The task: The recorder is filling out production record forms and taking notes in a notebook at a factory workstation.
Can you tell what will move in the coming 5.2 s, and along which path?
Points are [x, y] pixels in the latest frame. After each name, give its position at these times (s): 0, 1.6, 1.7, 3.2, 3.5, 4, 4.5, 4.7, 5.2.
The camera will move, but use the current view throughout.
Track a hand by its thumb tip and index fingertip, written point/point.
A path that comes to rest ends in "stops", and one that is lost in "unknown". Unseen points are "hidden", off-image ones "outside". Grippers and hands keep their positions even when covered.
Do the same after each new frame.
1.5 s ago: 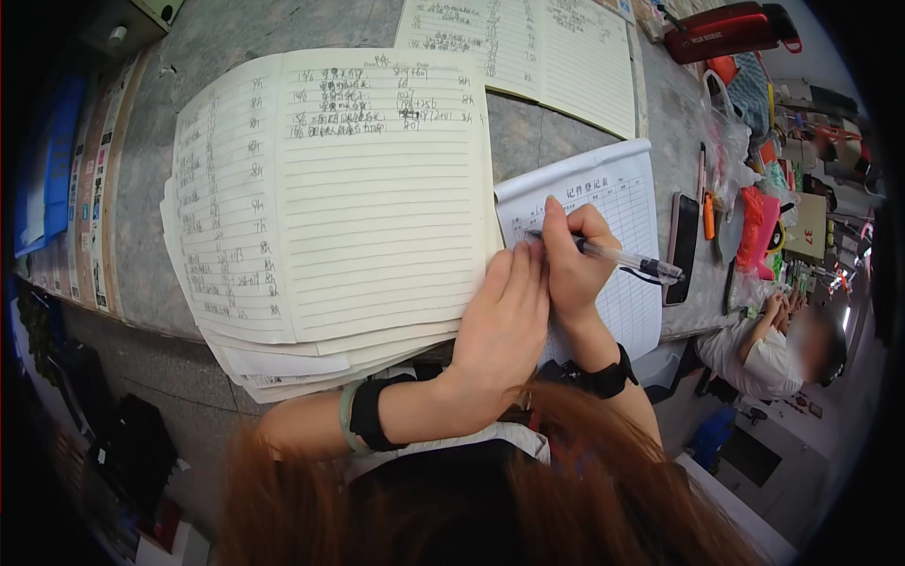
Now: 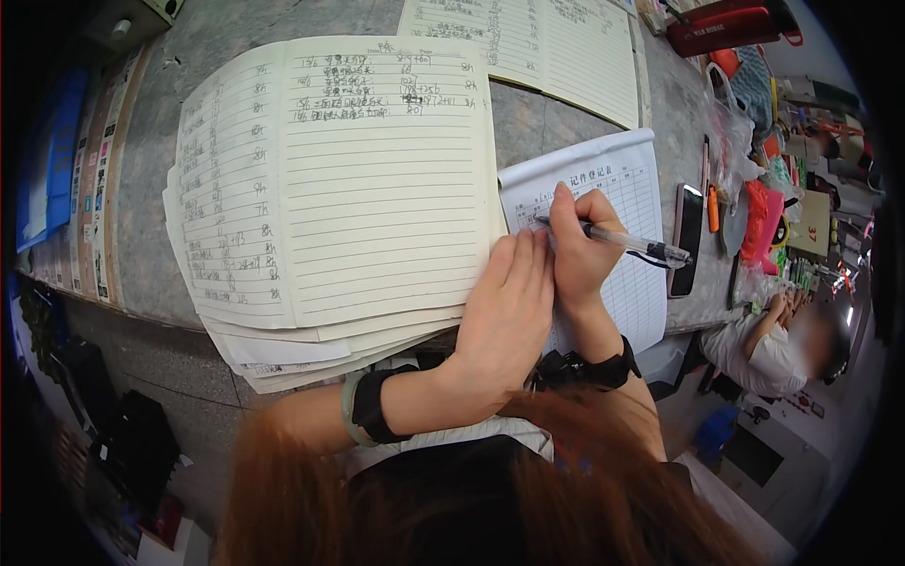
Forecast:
clear pen with black grip: [617, 239] [617, 234] [621, 235] [636, 221] stops
left hand: [533, 301]/[538, 253] [530, 308]/[540, 245] [531, 307]/[541, 245] [559, 291]/[560, 256] [558, 292]/[555, 259] [554, 290]/[552, 242] [551, 286]/[547, 253] [550, 289]/[547, 264] [550, 286]/[553, 257]
right hand: [559, 189]/[563, 223] [562, 186]/[568, 220] [564, 186]/[569, 220] [574, 182]/[581, 204] stops

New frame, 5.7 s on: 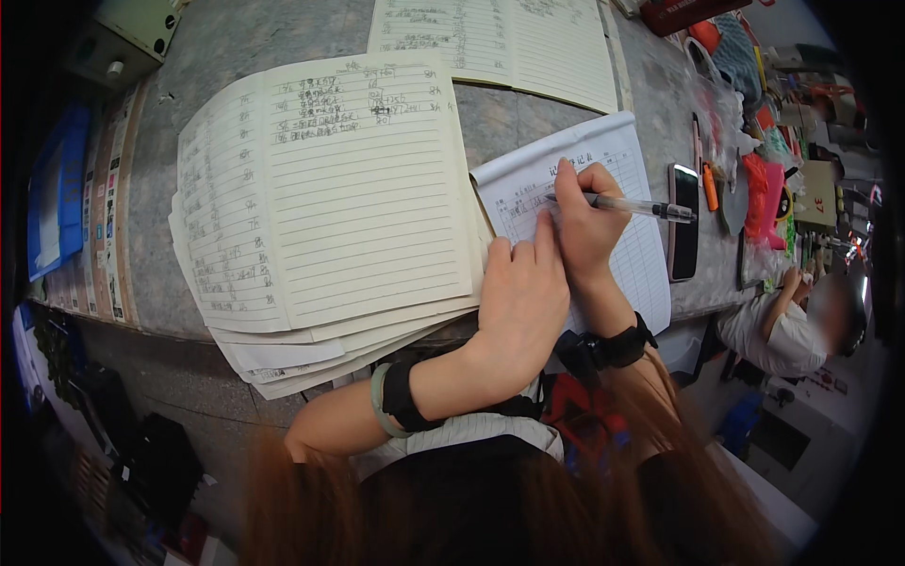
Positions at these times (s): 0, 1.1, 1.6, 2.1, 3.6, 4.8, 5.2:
left hand: [541, 282]/[542, 245] [541, 281]/[541, 246] [541, 280]/[541, 248] [555, 273]/[562, 226] [554, 276]/[553, 236] stops
right hand: [558, 166]/[568, 198] [562, 166]/[571, 198] [563, 166]/[572, 198] [591, 164]/[584, 177] [563, 165]/[574, 197] stops

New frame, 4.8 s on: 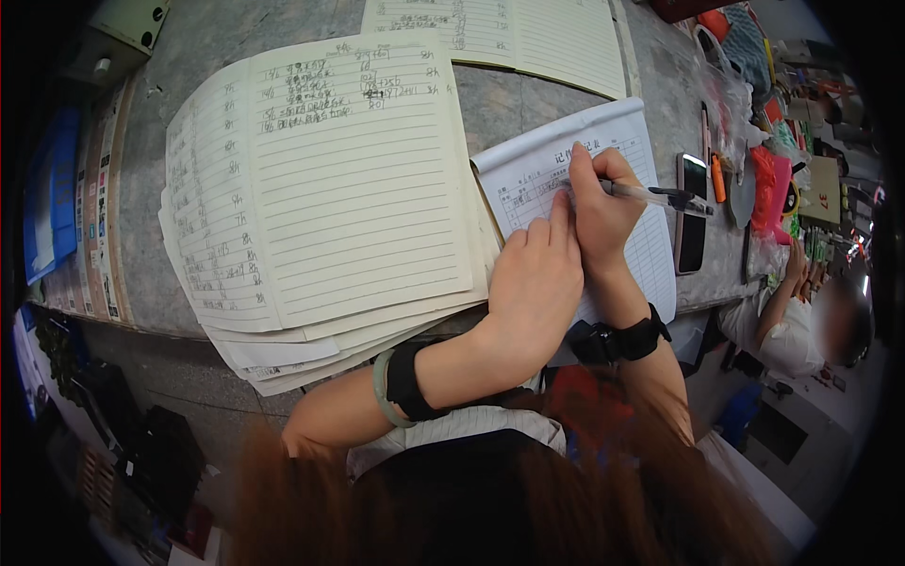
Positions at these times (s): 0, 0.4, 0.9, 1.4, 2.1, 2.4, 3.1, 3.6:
right hand: [574, 150]/[584, 184] [573, 149]/[582, 182] [577, 147]/[586, 180] [584, 145]/[594, 180] [588, 145]/[597, 177] [584, 142]/[593, 174] [586, 143]/[595, 174] [595, 142]/[603, 173]

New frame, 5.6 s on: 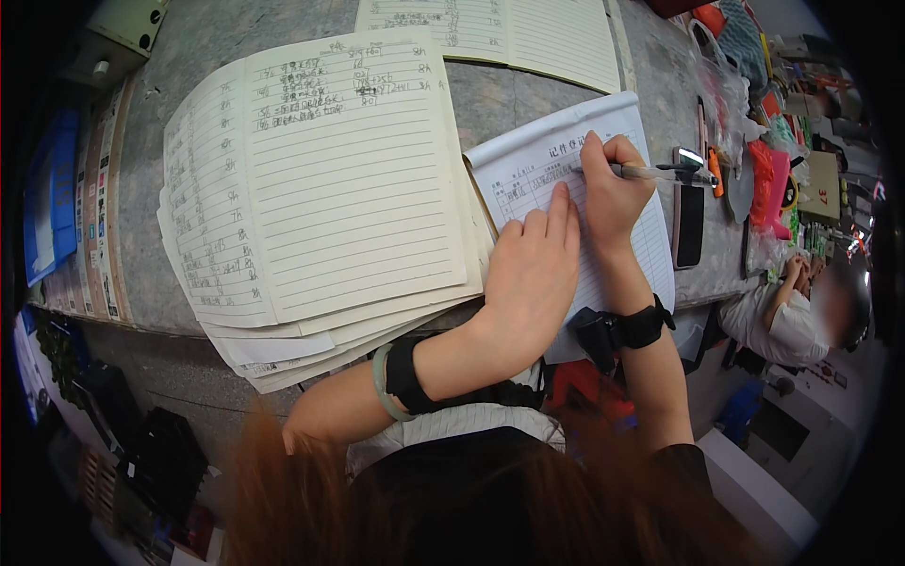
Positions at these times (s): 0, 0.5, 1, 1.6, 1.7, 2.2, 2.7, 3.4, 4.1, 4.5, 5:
clear pen with black grip: [645, 173] [662, 167] [667, 178] [658, 180] [655, 176] [651, 189] [648, 194] [652, 178] [652, 170] stops
right hand: [589, 137]/[596, 168] [641, 125]/[627, 149] [625, 136]/[619, 161] [606, 137]/[601, 158] [605, 136]/[602, 157] [619, 138]/[602, 153] [600, 145]/[599, 149] [593, 145]/[605, 165] [600, 134]/[611, 162] stops

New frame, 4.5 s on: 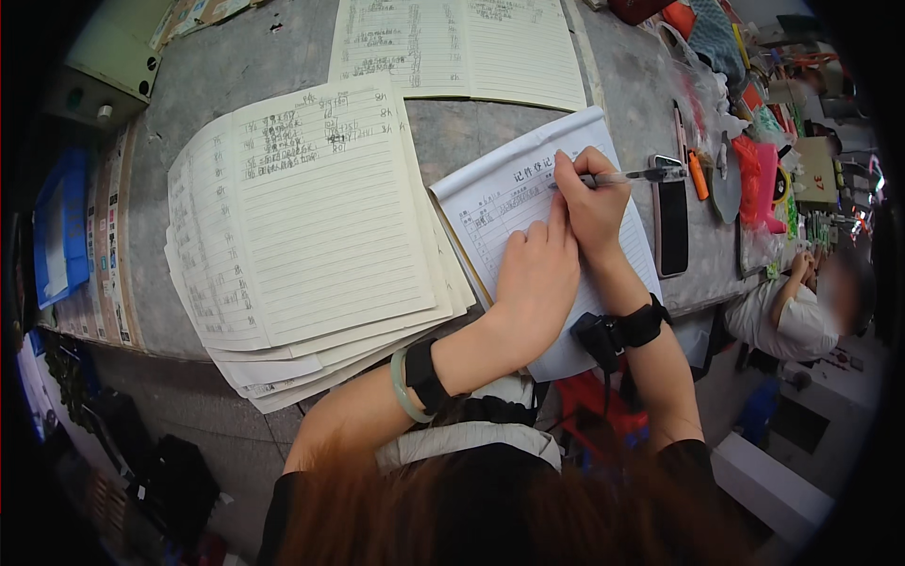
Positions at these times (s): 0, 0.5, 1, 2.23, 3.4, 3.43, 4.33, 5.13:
clear pen with black grip: [619, 177] [619, 178] [621, 175] [640, 186] [634, 182] [635, 181] [634, 178] [622, 221]
left hand: [563, 274]/[558, 226] [565, 274]/[560, 227] [562, 273]/[560, 221] [569, 273]/[575, 213] [567, 274]/[573, 214] [567, 275]/[572, 214] [567, 272]/[571, 214] [479, 342]/[462, 273]
right hand: [560, 156]/[573, 183] [563, 156]/[574, 181] [566, 151]/[579, 177] [590, 147]/[593, 168] [583, 150]/[592, 175] [582, 150]/[592, 175] [583, 149]/[593, 174] [593, 191]/[576, 171]

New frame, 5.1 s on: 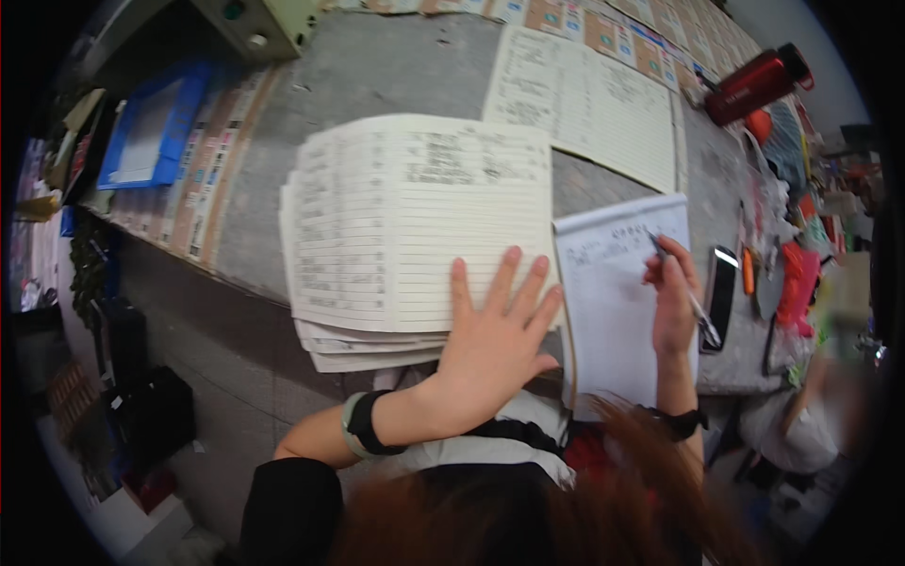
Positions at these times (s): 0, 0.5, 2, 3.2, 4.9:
clear pen with black grip: [686, 290] [650, 287] [647, 293] [649, 288] [661, 284]
left hand: [556, 358]/[562, 295] [570, 342]/[576, 300] [572, 347]/[583, 293] [567, 348]/[579, 296] [600, 333]/[606, 301]
right hand: [670, 261]/[660, 243] [600, 248]/[606, 274] [602, 249]/[606, 280] [607, 246]/[608, 277] [643, 253]/[636, 244]

